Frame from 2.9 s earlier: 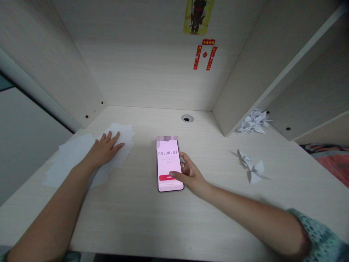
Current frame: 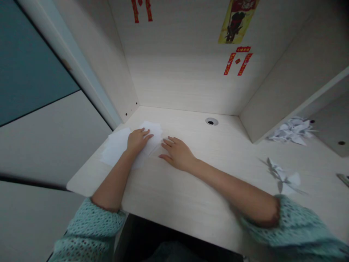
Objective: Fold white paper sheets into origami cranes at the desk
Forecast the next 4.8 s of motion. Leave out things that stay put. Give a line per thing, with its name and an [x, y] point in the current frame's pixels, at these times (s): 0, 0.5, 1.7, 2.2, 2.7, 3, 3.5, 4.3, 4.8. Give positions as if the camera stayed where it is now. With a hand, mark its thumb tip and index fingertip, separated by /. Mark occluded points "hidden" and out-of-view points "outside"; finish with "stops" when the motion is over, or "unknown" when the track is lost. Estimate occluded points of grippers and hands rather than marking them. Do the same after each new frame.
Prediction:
white square paper sheet: [152, 141] [150, 141] [193, 140] [186, 143] [195, 148] [196, 146] [194, 145] [193, 146] [192, 148]
left hand: [151, 136]/[148, 131] [146, 132]/[144, 126] [189, 142]/[187, 140] [184, 136]/[179, 130] [198, 154]/[191, 135] [197, 152]/[194, 142] [192, 144]/[189, 136] stops
right hand: [164, 156]/[164, 145] [150, 161]/[154, 150] [207, 138]/[206, 132] [195, 151]/[194, 147] [199, 145]/[201, 147] [199, 145]/[200, 142] [198, 146]/[197, 139] stops

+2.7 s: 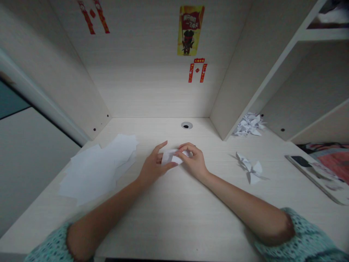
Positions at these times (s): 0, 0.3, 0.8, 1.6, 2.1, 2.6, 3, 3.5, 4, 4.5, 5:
left hand: [175, 163]/[168, 144] [174, 161]/[171, 150] [168, 154]/[166, 145] [167, 154]/[165, 146] [168, 154]/[166, 147] [165, 150]/[157, 140] [166, 151]/[159, 141] [166, 152]/[162, 146] [169, 153]/[171, 156] [168, 153]/[169, 157] [169, 152]/[167, 159]
right hand: [175, 153]/[178, 155] [175, 153]/[177, 150] [174, 155]/[173, 147] [174, 155]/[172, 148] [174, 155]/[171, 148] [171, 154]/[173, 155] [170, 155]/[174, 164] [173, 154]/[178, 165] [173, 154]/[178, 163] [171, 156]/[178, 165] [177, 149]/[181, 156]

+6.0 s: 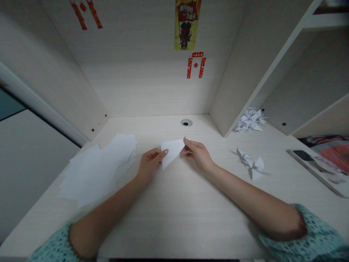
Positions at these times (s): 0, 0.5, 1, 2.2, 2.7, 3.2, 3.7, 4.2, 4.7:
white square paper sheet: [171, 150] [171, 155] [167, 154] [161, 150] [150, 142] [159, 147] [165, 149] [164, 148] [166, 150]
left hand: [168, 151]/[164, 160] [170, 153]/[170, 158] [167, 150]/[165, 160] [160, 145]/[160, 154] [152, 139]/[152, 145] [157, 143]/[157, 149] [160, 146]/[163, 154] [161, 146]/[166, 149] [163, 147]/[166, 146]
right hand: [182, 139]/[182, 151] [170, 157]/[179, 166] [167, 158]/[171, 171] [162, 165]/[163, 176] [160, 175]/[163, 181] [163, 168]/[165, 173] [169, 164]/[171, 148] [172, 160]/[167, 151] [174, 153]/[174, 152]

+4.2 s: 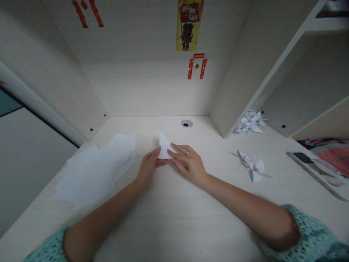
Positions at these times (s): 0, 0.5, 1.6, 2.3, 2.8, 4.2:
white square paper sheet: [165, 149] [167, 152] [164, 151] [167, 148] [169, 152] [167, 156]
left hand: [161, 147]/[167, 151] [163, 149]/[166, 147] [155, 147]/[158, 142] [161, 153]/[164, 146] [165, 151]/[163, 142] [163, 151]/[162, 146]
right hand: [173, 161]/[168, 152] [175, 154]/[175, 153] [173, 162]/[171, 150] [178, 149]/[178, 151] [177, 151]/[177, 152] [176, 154]/[172, 151]

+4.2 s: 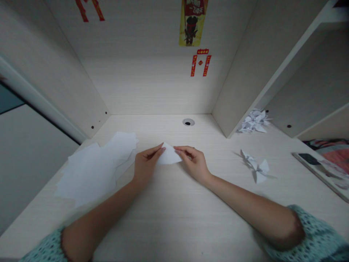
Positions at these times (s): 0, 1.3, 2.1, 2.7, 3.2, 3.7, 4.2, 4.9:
left hand: [164, 150]/[163, 145] [169, 153]/[171, 155] [168, 152]/[169, 158] [165, 150]/[166, 155] [165, 150]/[166, 154] [166, 149]/[167, 156] [173, 158]/[174, 158] [173, 159]/[171, 163]
right hand: [177, 153]/[174, 149] [177, 152]/[177, 141] [177, 150]/[177, 156] [173, 155]/[172, 154] [171, 155]/[175, 165] [172, 156]/[180, 164] [175, 153]/[180, 162] [199, 130]/[197, 135]

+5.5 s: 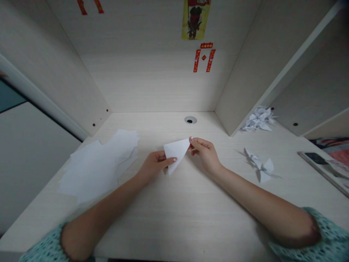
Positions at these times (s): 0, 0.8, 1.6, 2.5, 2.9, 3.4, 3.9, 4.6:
white square paper sheet: [176, 152] [169, 163] [155, 149] [165, 160] [165, 163] [163, 162] [147, 146] [163, 156]
left hand: [177, 159]/[178, 157] [172, 152]/[172, 155] [155, 138]/[156, 141] [167, 147]/[168, 149] [147, 134]/[149, 133] [165, 145]/[165, 148] [145, 133]/[146, 134] [160, 141]/[164, 142]
right hand: [191, 137]/[190, 148] [175, 158]/[181, 166] [178, 159]/[176, 162] [174, 157]/[174, 161] [174, 159]/[174, 164] [172, 160]/[173, 165] [173, 165]/[173, 169] [173, 165]/[170, 151]

